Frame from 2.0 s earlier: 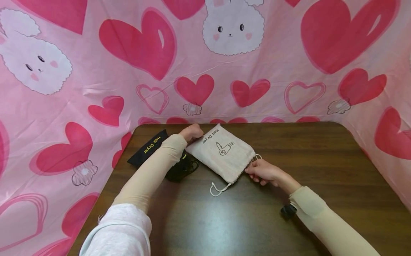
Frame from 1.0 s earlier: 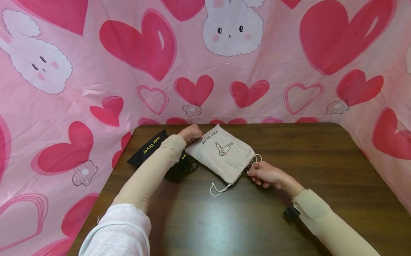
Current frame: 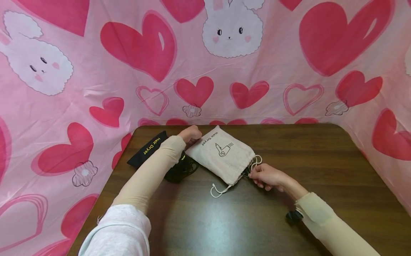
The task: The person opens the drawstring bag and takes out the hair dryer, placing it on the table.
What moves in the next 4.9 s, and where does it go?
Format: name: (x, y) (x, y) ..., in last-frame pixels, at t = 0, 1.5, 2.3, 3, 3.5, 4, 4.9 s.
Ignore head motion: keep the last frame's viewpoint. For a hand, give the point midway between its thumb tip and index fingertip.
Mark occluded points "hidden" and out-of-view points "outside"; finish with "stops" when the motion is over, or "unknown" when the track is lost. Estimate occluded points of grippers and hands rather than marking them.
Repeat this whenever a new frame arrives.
right hand: (253, 180) (250, 177) (250, 178) (248, 178) (248, 178) (246, 174) (244, 172)

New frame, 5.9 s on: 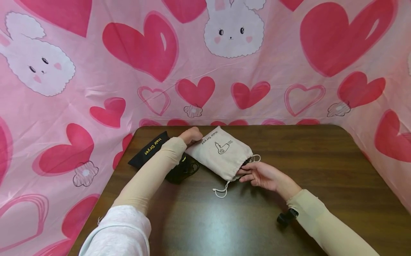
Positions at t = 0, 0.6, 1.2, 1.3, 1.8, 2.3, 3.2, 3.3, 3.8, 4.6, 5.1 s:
dark navy hair dryer: (247, 164) (248, 167) (249, 171) (249, 171) (247, 174) stops
right hand: (243, 169) (245, 175) (250, 173) (249, 172) (248, 174) (249, 177) (251, 182) (252, 182) (251, 179) stops

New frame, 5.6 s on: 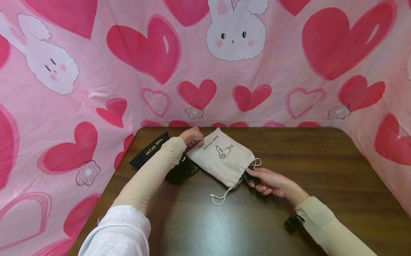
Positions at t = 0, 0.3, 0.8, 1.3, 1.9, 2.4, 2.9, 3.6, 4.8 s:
right hand: (248, 176) (249, 175) (249, 176) (252, 177) (253, 178) (254, 177) (255, 178) (257, 179) (261, 180)

